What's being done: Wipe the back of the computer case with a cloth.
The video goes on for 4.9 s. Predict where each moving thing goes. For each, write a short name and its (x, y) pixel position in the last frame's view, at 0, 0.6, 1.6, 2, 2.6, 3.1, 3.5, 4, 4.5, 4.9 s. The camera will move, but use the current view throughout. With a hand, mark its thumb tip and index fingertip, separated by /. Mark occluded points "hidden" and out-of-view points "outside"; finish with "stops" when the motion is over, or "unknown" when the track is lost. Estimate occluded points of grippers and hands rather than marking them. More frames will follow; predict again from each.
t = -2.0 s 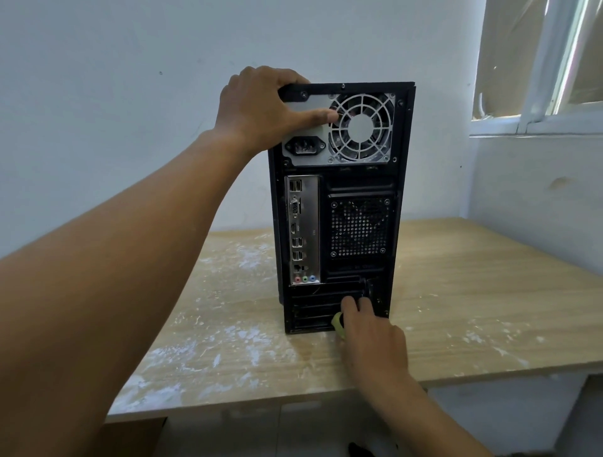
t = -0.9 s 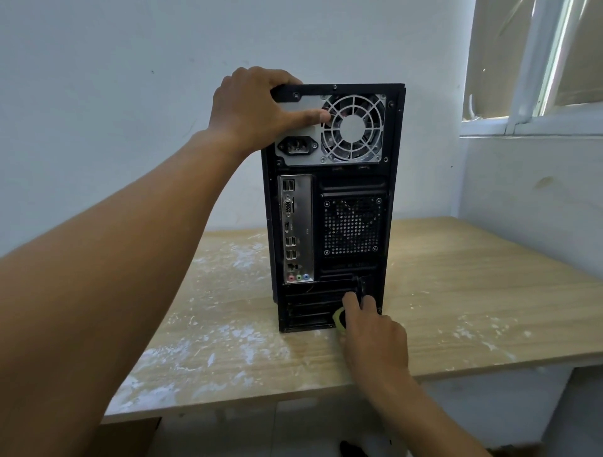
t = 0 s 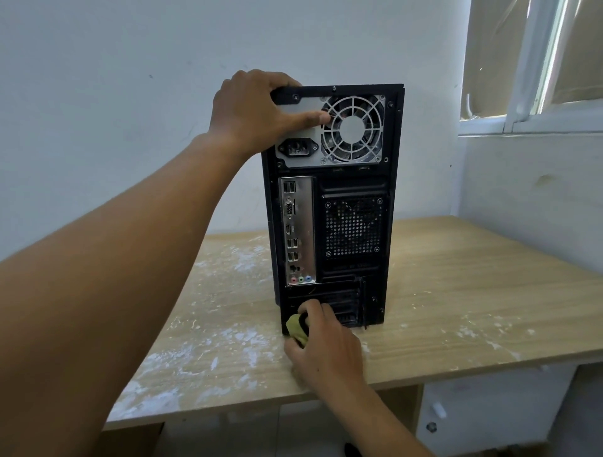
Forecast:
yellow-green cloth with black trim: (298, 328) (341, 318) (348, 315) (326, 319) (351, 308) (333, 310) (322, 313) (340, 310) (299, 316) (348, 323)
left hand: (332, 111)/(304, 94) (332, 112)/(303, 92) (332, 113)/(304, 93) (331, 110)/(304, 93) (331, 113)/(302, 97) (333, 197)/(266, 155) (331, 222)/(278, 181) (329, 226)/(275, 195) (330, 226)/(278, 199) (328, 232)/(283, 208)
right hand: (285, 331)/(297, 307) (334, 313)/(347, 303) (343, 315)/(361, 300) (316, 318)/(328, 297) (346, 302)/(360, 293) (326, 305)/(341, 293) (315, 312)/(326, 293) (332, 306)/(345, 293) (291, 322)/(296, 294) (336, 316)/(348, 304)

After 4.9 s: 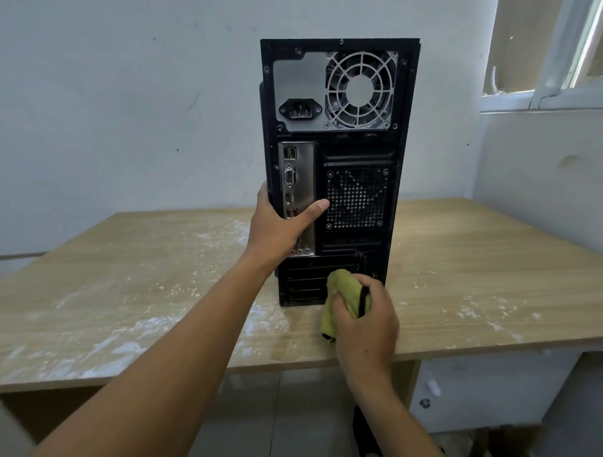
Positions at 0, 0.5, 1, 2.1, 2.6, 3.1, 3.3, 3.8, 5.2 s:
yellow-green cloth with black trim: (346, 297) (376, 287) (374, 299) (374, 302) (382, 287) (365, 300) (359, 275) (351, 286) (356, 287)
left hand: (329, 202)/(284, 178) (333, 212)/(288, 189) (335, 178)/(284, 146) (338, 64)/(299, 55) (338, 63)/(299, 55) (338, 59)/(297, 57) (337, 64)/(296, 55) (337, 65)/(298, 58) (336, 60)/(296, 56)
right hand: (334, 289)/(346, 278) (366, 290)/(370, 265) (367, 301)/(368, 277) (364, 306)/(361, 283) (373, 292)/(372, 270) (354, 296)/(361, 278) (347, 268)/(362, 260) (342, 280)/(356, 279) (344, 292)/(353, 266)

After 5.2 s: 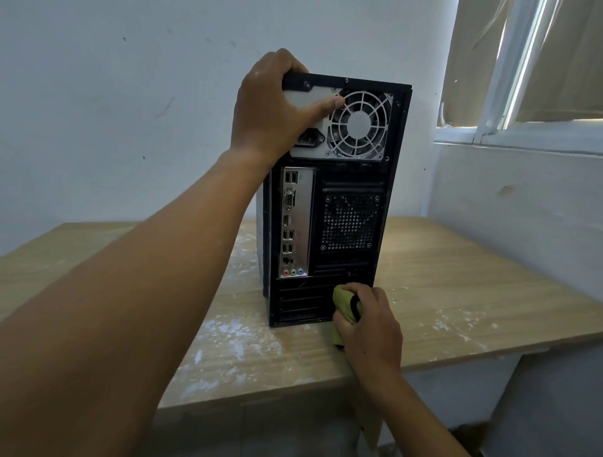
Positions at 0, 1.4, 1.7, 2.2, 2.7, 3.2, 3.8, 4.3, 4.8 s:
yellow-green cloth with black trim: (346, 306) (337, 313) (346, 290) (321, 312) (264, 319) (289, 258) (341, 267) (393, 207) (385, 220)
right hand: (335, 311)/(343, 285) (335, 316)/(339, 289) (336, 303)/(346, 277) (319, 315)/(327, 288) (257, 327)/(261, 295) (279, 279)/(288, 245) (327, 270)/(337, 247) (385, 204)/(395, 187) (374, 224)/(386, 201)

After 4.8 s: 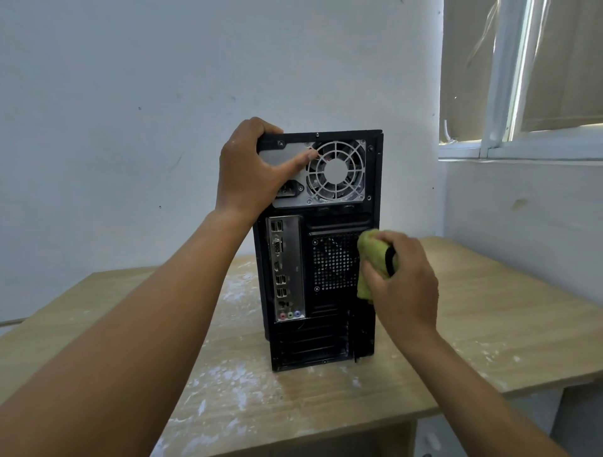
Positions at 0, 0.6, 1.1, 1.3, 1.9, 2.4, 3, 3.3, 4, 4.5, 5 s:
yellow-green cloth with black trim: (373, 257) (313, 236) (383, 200) (385, 151) (370, 244) (330, 211) (288, 178) (267, 191) (261, 133) (259, 145) (364, 150)
left hand: (314, 152)/(280, 140) (314, 152)/(279, 140) (313, 151)/(280, 141) (312, 152)/(279, 140) (311, 157)/(268, 124) (314, 279)/(265, 232) (324, 263)/(252, 213) (325, 262)/(255, 218) (324, 264)/(251, 220) (326, 261)/(250, 217) (324, 266)/(256, 212)
right hand: (363, 262)/(372, 239) (300, 236)/(308, 210) (374, 196)/(385, 181) (377, 145)/(389, 129) (359, 250)/(363, 226) (319, 219)/(322, 193) (282, 180)/(278, 155) (263, 202)/(257, 177) (253, 132)/(251, 102) (250, 151)/(251, 122) (355, 156)/(360, 131)

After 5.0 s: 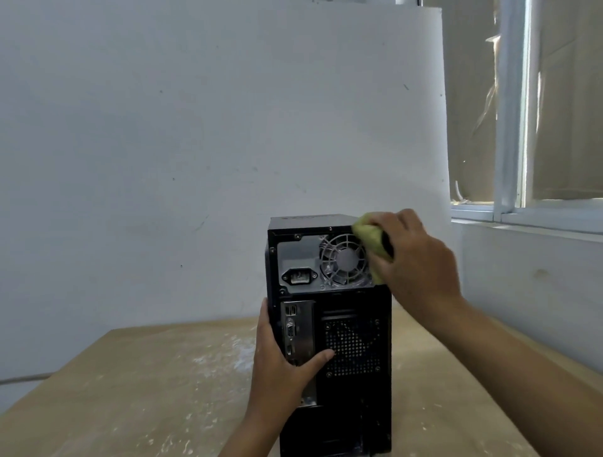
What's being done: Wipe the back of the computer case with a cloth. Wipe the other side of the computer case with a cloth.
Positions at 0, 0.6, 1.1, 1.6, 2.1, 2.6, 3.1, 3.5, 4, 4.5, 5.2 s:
black computer case: (331, 337) (331, 337) (331, 337) (331, 337) (331, 337) (331, 337) (326, 301) (341, 292) (350, 288) (336, 277) (327, 277)
yellow-green cloth with black trim: (373, 243) (331, 291) (409, 252) (417, 370) (429, 293) (419, 264) (385, 272) (414, 259) (429, 256) (394, 251) (342, 270)
left hand: (336, 354)/(271, 293) (335, 328)/(272, 267) (331, 308)/(272, 250) (332, 308)/(277, 251) (314, 249)/(280, 225) (311, 208)/(285, 216) (295, 224)/(281, 220) (329, 221)/(290, 219) (358, 220)/(309, 217) (303, 217)/(278, 217) (296, 209)/(285, 215)
right hand: (365, 248)/(369, 227) (323, 300)/(322, 273) (397, 250)/(405, 231) (383, 354)/(408, 352) (415, 260)/(407, 251) (378, 212)/(387, 223) (364, 212)/(364, 224) (388, 214)/(382, 220) (406, 210)/(403, 220) (366, 202)/(407, 201) (338, 195)/(370, 243)

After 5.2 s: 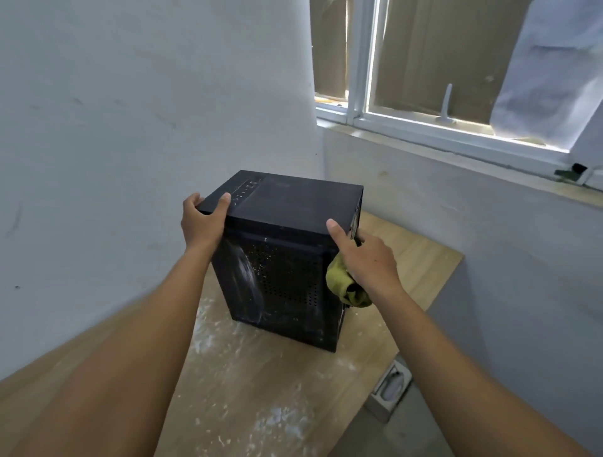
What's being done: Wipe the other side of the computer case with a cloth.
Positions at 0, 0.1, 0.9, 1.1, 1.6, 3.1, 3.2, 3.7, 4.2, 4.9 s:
black computer case: (283, 255) (282, 255) (272, 263) (274, 269) (280, 279) (286, 281) stops
yellow-green cloth with black trim: (346, 281) (340, 282) (366, 248) (384, 239) (398, 242) (386, 237) (392, 231) (344, 265) (391, 232) (375, 236)
left hand: (227, 193)/(200, 194) (224, 194)/(202, 196) (213, 233)/(188, 239) (237, 246)/(213, 253) (269, 260)/(240, 270) (347, 274)/(298, 220) (348, 273)/(299, 220) (341, 273)/(297, 222) (346, 274)/(297, 222) (347, 277)/(303, 221)
right hand: (330, 215)/(340, 233) (329, 216)/(341, 229) (341, 208)/(335, 214) (355, 204)/(353, 217) (373, 205)/(367, 221) (386, 233)/(383, 219) (394, 223)/(392, 211) (340, 278)/(338, 257) (386, 228)/(390, 215) (369, 243)/(371, 221)

